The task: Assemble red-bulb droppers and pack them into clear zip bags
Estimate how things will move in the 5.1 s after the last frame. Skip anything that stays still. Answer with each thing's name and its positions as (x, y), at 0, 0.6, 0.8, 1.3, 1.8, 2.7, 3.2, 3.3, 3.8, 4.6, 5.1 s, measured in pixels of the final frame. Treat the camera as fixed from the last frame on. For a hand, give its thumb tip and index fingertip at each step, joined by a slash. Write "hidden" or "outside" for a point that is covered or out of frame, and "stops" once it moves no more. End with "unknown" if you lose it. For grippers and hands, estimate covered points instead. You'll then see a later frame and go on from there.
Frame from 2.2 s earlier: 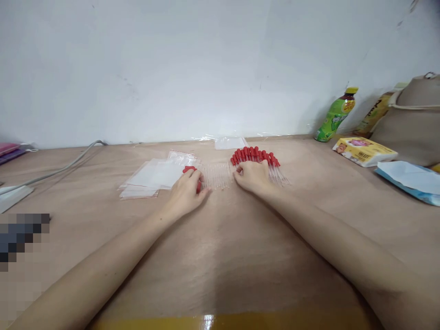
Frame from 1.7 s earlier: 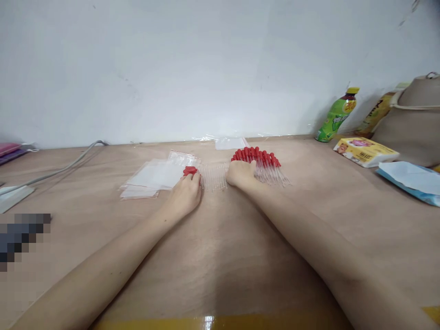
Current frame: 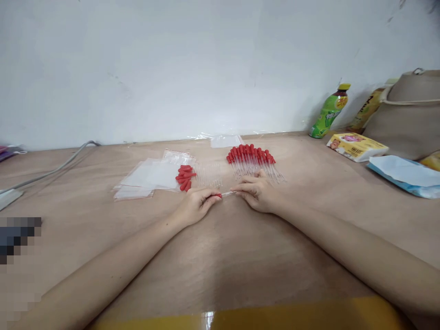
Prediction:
red rubber bulb: hidden hidden hidden hidden hidden hidden hidden hidden hidden (190, 171) (216, 185)
clear dropper tube: hidden hidden hidden hidden hidden hidden hidden hidden hidden (220, 166) (229, 181)
left hand: (219, 197)/(223, 197) (219, 197)/(222, 197) (219, 197)/(221, 195) (220, 197)/(220, 191) (221, 201)/(222, 197) (221, 196)/(221, 189) (217, 196)/(216, 190) (217, 196)/(216, 192) (215, 191)/(210, 191) (191, 173)/(190, 172) (212, 188)/(219, 182)
right hand: (238, 192)/(231, 192) (238, 192)/(237, 198) (236, 192)/(239, 200) (238, 190)/(235, 190) (234, 194)/(234, 197) (232, 195)/(239, 197) (248, 153)/(251, 162) (248, 153)/(250, 162) (223, 170)/(229, 174) (223, 168)/(225, 174) (241, 185)/(233, 182)

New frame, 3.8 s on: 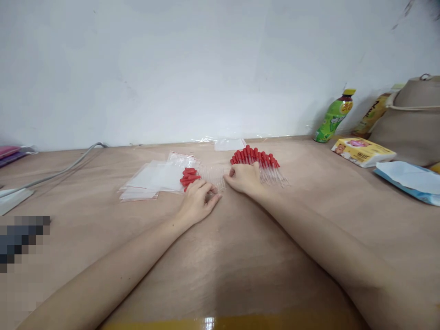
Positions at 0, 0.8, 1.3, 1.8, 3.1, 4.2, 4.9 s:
red rubber bulb: hidden (195, 173) (220, 188) (217, 191) (217, 196) (219, 198) (229, 157)
clear dropper tube: hidden (225, 169) (233, 184) (231, 190) (231, 195) (228, 197) hidden
left hand: (219, 193)/(214, 194) (195, 176)/(195, 174) (216, 190)/(223, 185) (220, 193)/(222, 190) (223, 200)/(223, 194) (222, 199)/(225, 194) (212, 193)/(209, 187)
right hand: (227, 173)/(233, 178) (227, 171)/(229, 177) (245, 188)/(237, 185) (242, 191)/(238, 192) (239, 196)/(234, 196) (234, 198)/(232, 199) (231, 163)/(235, 168)

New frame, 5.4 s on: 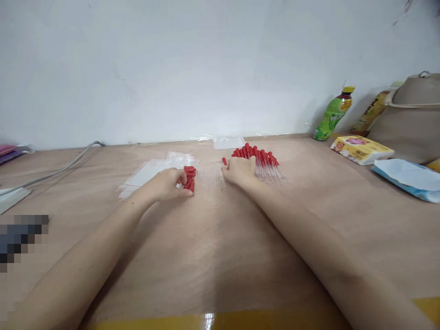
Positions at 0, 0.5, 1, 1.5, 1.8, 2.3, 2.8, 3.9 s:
red rubber bulb: hidden hidden (188, 175) (221, 192) (220, 193) (225, 199) (221, 196) (225, 189)
clear dropper tube: hidden hidden (232, 171) (234, 189) (232, 193) (234, 199) (234, 195) (237, 191)
left hand: (194, 192)/(186, 185) (195, 190)/(189, 188) (189, 182)/(191, 179) (223, 195)/(224, 193) (223, 195)/(224, 193) (226, 201)/(229, 203) (224, 199)/(226, 194) (223, 198)/(222, 185)
right hand: (225, 166)/(231, 172) (225, 174)/(226, 176) (234, 170)/(231, 168) (243, 193)/(240, 192) (242, 196)/(237, 196) (243, 197)/(237, 198) (241, 195)/(239, 195) (243, 192)/(244, 196)

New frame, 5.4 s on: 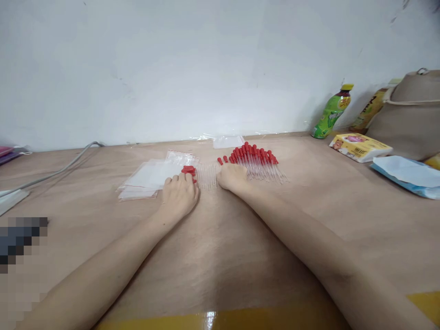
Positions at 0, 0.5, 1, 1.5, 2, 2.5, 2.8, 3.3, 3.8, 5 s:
red rubber bulb: hidden (215, 188) (216, 188) (220, 198) (217, 194) (217, 198) (217, 196) (232, 160) (231, 159) hidden
clear dropper tube: hidden (236, 179) (229, 189) (231, 197) (230, 193) (231, 197) (228, 196) (239, 169) hidden hidden
left hand: (197, 184)/(191, 183) (216, 190)/(219, 188) (218, 192)/(220, 188) (221, 199)/(224, 199) (222, 197)/(223, 193) (224, 202)/(225, 199) (223, 199)/(224, 196) (220, 198)/(217, 200) (219, 198)/(217, 200) (183, 172)/(182, 170)
right hand: (223, 173)/(224, 174) (246, 184)/(237, 181) (239, 194)/(231, 192) (238, 197)/(232, 197) (238, 192)/(235, 194) (236, 195)/(236, 199) (233, 194)/(236, 199) (242, 168)/(246, 176) (229, 162)/(235, 167) (237, 176)/(238, 177)

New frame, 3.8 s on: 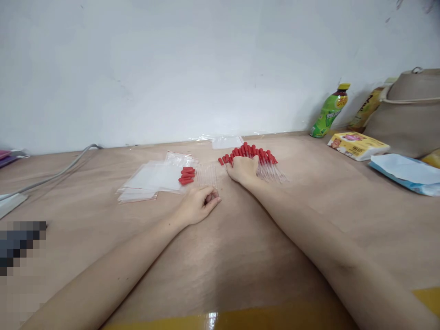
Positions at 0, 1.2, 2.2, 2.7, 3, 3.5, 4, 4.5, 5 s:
red rubber bulb: hidden (179, 175) (218, 192) (218, 192) (220, 198) (218, 199) (219, 200) (235, 172) (232, 156)
clear dropper tube: hidden (233, 175) (231, 190) (230, 192) (231, 196) (231, 198) (229, 199) (248, 175) hidden
left hand: (219, 199)/(217, 201) (182, 173)/(181, 171) (220, 194)/(220, 193) (220, 195)/(222, 194) (221, 199)/(224, 200) (222, 202)/(224, 200) (224, 204)/(226, 201) (220, 196)/(221, 187) (228, 208)/(236, 198)
right hand: (228, 163)/(234, 168) (237, 176)/(237, 177) (241, 192)/(239, 193) (239, 193)/(237, 196) (238, 194)/(235, 197) (237, 195)/(237, 199) (232, 196)/(238, 204) (250, 177)/(253, 185) (233, 158)/(237, 165)

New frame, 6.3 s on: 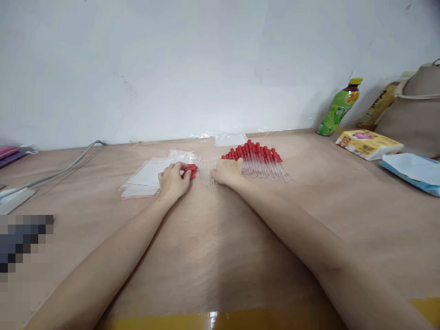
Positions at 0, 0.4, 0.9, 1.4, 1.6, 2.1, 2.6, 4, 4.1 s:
red rubber bulb: (184, 168) (183, 166) (211, 185) (214, 193) (216, 189) (219, 189) (220, 195) (236, 164) (241, 153)
clear dropper tube: hidden (214, 171) (232, 185) (233, 193) (235, 189) (231, 189) (232, 193) (248, 172) (249, 162)
left hand: (189, 170)/(187, 169) (186, 168)/(186, 161) (210, 186)/(213, 184) (217, 194)/(220, 192) (218, 191)/(219, 191) (218, 192)/(221, 190) (222, 197)/(224, 197) (221, 196)/(222, 192) (221, 196)/(222, 197)
right hand: (215, 170)/(219, 173) (216, 168)/(218, 172) (239, 184)/(243, 186) (240, 195)/(245, 192) (242, 189)/(246, 192) (239, 191)/(239, 194) (239, 192)/(239, 196) (249, 174)/(249, 180) (249, 163)/(251, 170)

